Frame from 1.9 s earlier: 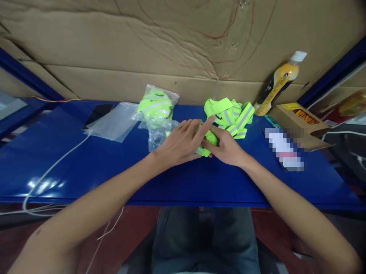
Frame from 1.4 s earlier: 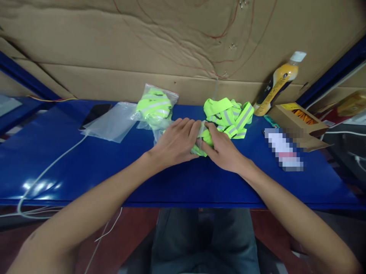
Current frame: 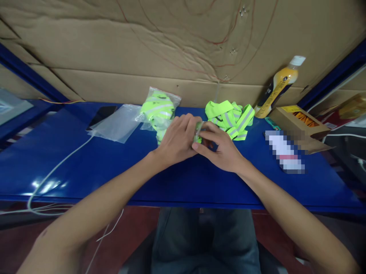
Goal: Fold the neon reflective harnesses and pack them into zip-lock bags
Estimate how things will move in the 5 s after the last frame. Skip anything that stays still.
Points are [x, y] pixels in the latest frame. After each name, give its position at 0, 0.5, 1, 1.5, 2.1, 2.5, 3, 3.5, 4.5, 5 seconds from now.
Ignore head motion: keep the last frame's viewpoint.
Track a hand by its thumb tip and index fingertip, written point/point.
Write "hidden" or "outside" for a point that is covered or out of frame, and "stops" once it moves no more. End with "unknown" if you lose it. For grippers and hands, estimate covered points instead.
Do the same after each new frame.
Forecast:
neon reflective harness: [186, 134] [182, 131] [176, 134] [187, 131] [191, 139] [196, 139] [201, 138] [193, 144] [202, 131] [184, 104]
clear zip-lock bag: [178, 135] [179, 132] [176, 134] [187, 129] [190, 139] [194, 139] [199, 136] [191, 144] [202, 129] [184, 103]
left hand: [202, 139]/[201, 126] [202, 134]/[195, 120] [206, 137]/[199, 123] [198, 122]/[195, 110] [183, 102]/[183, 119] [191, 107]/[187, 119] [199, 116]/[196, 122] [197, 117]/[191, 128] [204, 134]/[193, 114] [197, 115]/[190, 93]
right hand: [191, 147]/[200, 149] [195, 141]/[195, 128] [185, 152]/[185, 137] [206, 128]/[203, 132] [214, 120]/[217, 119] [216, 116]/[219, 121] [190, 140]/[195, 131] [188, 144]/[192, 141] [210, 121]/[208, 127] [216, 126]/[216, 126]

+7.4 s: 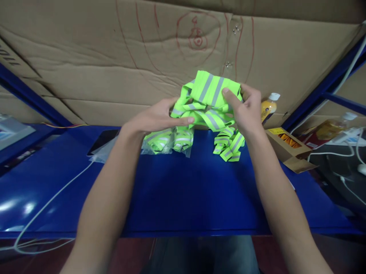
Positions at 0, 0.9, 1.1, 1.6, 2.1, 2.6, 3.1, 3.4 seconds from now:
neon reflective harness: [208, 100] [197, 104] [195, 104] [212, 125] [206, 112] [195, 109] [202, 123] [228, 141]
left hand: [197, 119]/[197, 109] [188, 91]/[185, 93] [189, 94]/[187, 95] [207, 125]/[207, 114] [189, 113]/[185, 114] [176, 79]/[173, 87] unknown
right hand: [223, 90]/[215, 94] [217, 117]/[218, 109] [214, 126]/[213, 119] [215, 116]/[223, 117] unknown

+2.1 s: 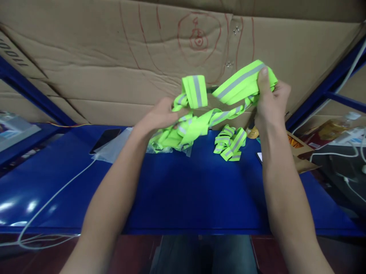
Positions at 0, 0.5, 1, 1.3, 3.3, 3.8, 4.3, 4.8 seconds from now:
neon reflective harness: [206, 110] [195, 107] [200, 117] [223, 135] [195, 146] [192, 153] [187, 164] [191, 158]
left hand: [189, 113]/[186, 114] [176, 78]/[174, 86] unknown

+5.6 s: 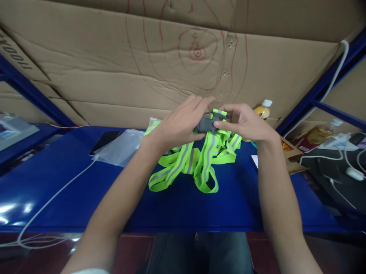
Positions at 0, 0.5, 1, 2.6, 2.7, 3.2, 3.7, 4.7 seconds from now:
neon reflective harness: [192, 158] [196, 152] [187, 144] [194, 137] [193, 136] [194, 137] [194, 132] [190, 130]
left hand: [206, 132]/[216, 101] [208, 125]/[205, 127] [199, 117]/[195, 107] [196, 98]/[194, 123] [194, 100]/[191, 124] [202, 127]/[198, 114] unknown
right hand: [211, 127]/[214, 123] [210, 124]/[214, 125] [204, 127]/[197, 117] [205, 124]/[210, 125] [205, 122]/[206, 123] [200, 132]/[201, 126] [206, 120]/[194, 112] [197, 127]/[189, 119]

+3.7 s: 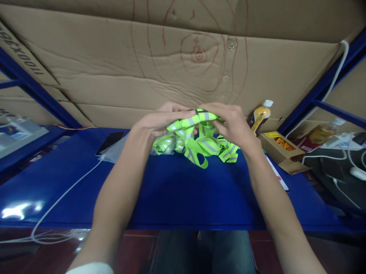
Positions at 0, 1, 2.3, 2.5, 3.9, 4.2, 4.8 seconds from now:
neon reflective harness: [196, 132] [192, 131] [204, 128] [201, 124] [193, 120] [197, 140] [202, 156]
right hand: [207, 121]/[195, 113] [198, 127]/[190, 120] [208, 137]/[209, 129] [208, 130]/[205, 129] [210, 122]/[193, 110] [197, 144]/[198, 132] [205, 147]/[199, 153]

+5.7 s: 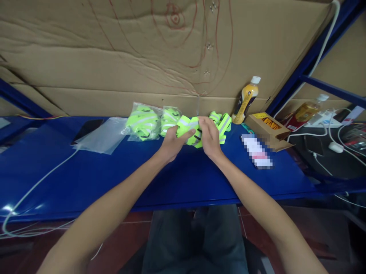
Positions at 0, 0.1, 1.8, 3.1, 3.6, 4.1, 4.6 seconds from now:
left hand: [197, 130]/[190, 130] [190, 123]/[185, 123] [190, 122]/[187, 119] [193, 127]/[190, 124] [193, 129]/[193, 125] [194, 130]/[197, 128] [187, 124]/[187, 117]
right hand: [202, 117]/[196, 120] [203, 116]/[201, 113] [202, 114]/[197, 118] [187, 126]/[192, 122] [190, 127]/[192, 123] [191, 126]/[194, 123] [183, 131]/[189, 127]

